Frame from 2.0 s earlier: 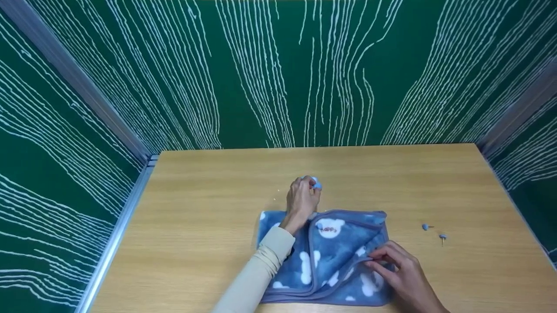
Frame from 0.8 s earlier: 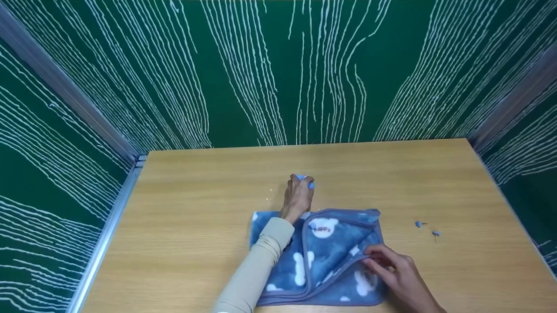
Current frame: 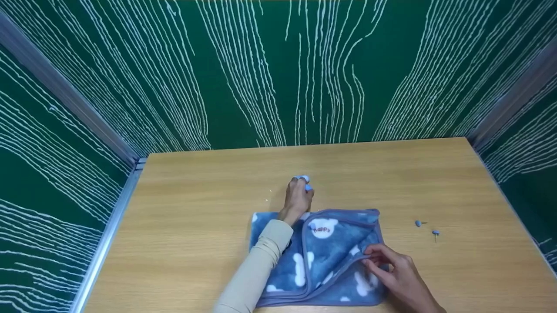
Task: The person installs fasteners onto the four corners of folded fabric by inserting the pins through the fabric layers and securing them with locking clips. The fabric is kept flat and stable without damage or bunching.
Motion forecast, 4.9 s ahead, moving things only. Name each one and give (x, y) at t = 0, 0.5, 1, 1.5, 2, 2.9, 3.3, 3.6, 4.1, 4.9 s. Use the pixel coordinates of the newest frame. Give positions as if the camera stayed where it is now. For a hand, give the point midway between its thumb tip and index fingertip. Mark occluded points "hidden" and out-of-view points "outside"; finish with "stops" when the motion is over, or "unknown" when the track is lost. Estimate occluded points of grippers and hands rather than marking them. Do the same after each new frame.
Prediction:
round light blue locking clip: (308, 187) (319, 193) (339, 228) (349, 241) (351, 246) (353, 249) (354, 252) (354, 250) (354, 251) (345, 242)
blue-headed pin: hidden hidden (367, 259) (367, 260) (367, 260) (366, 260) hidden hidden hidden (354, 247)
left hand: (322, 184) (333, 192) (355, 224) (363, 237) (364, 240) (367, 242) (368, 247) (369, 245) (373, 254) (359, 242)
right hand: (374, 255) (376, 256) (377, 256) (378, 257) (378, 257) (376, 257) (374, 257) (373, 255) (374, 253) (369, 240)

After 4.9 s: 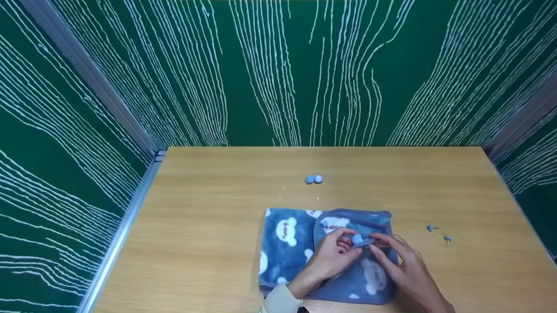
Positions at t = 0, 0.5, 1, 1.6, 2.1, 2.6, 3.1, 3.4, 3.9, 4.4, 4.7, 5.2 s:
round light blue locking clip: (357, 239) (345, 231) (330, 221) (325, 223) stops
blue-headed pin: (366, 246) (355, 235) (336, 227) hidden hidden hidden hidden hidden hidden hidden hidden hidden
left hand: (371, 240) (359, 231) (341, 221) (331, 222) (334, 225) (337, 220) (356, 229) (367, 238) (382, 254) (394, 278) (395, 293) (389, 293)
right hand: (381, 240) (368, 231) (351, 223) (342, 224) (345, 226) (352, 228) (370, 232) (382, 233) (403, 230) (421, 223) (427, 221) (431, 221)

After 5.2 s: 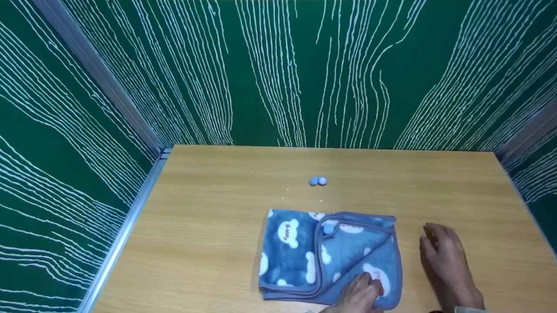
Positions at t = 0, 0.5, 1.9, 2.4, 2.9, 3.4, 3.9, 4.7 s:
blue-headed pin: hidden hidden (435, 245) (423, 252) (410, 260) (398, 267) (384, 268) (377, 264)
left hand: (392, 300) (388, 297) (379, 261) (372, 252) (370, 249) (371, 249) (374, 249) (384, 258)
right hand: (437, 227) (441, 231) (435, 238) (428, 248) (416, 259) (404, 266) (392, 270) (389, 263)

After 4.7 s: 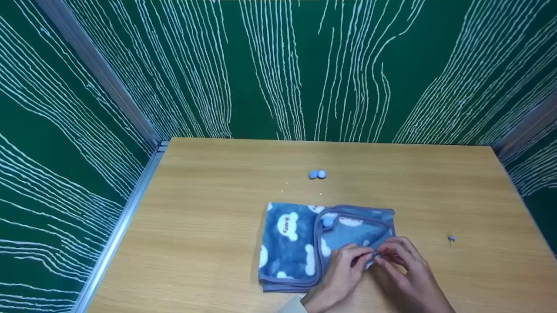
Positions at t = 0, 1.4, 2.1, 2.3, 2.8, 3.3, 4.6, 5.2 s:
round light blue locking clip: (312, 175) (312, 175) (312, 175) (312, 175) (312, 175) (312, 175) (317, 174) (331, 181)
left hand: (384, 250) (361, 219) (347, 193) (344, 187) (336, 175) (329, 169) (330, 174) (345, 180)

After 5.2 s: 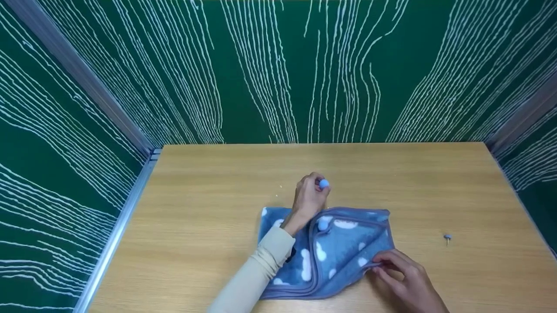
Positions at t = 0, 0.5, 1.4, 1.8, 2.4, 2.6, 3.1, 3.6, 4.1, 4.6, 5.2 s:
round light blue locking clip: (324, 184) (346, 210) (357, 238) (361, 247) (362, 251) (364, 253) (364, 253) (367, 261) (367, 259) (374, 268) (378, 286)
left hand: (338, 182) (362, 206) (372, 235) (377, 244) (379, 248) (379, 248) (380, 249) (383, 258) (384, 258) (389, 268) (393, 284)
right hand: (384, 264) (385, 264) (387, 265) (387, 265) (386, 268) (386, 268) (386, 269) (385, 268) (385, 269) (392, 278) (396, 294)

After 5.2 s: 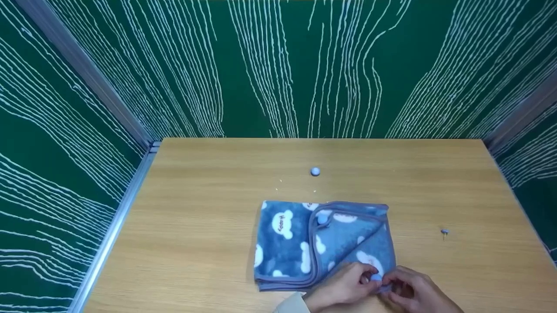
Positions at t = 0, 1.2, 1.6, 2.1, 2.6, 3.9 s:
round light blue locking clip: (322, 219) (322, 219) (322, 219) (322, 219) (322, 219) (336, 212)
left hand: (390, 277) (363, 237) (346, 223) (331, 210) (328, 212) (342, 224)
right hand: (393, 287) (372, 241) (362, 230) (360, 221) (360, 219) (352, 211)

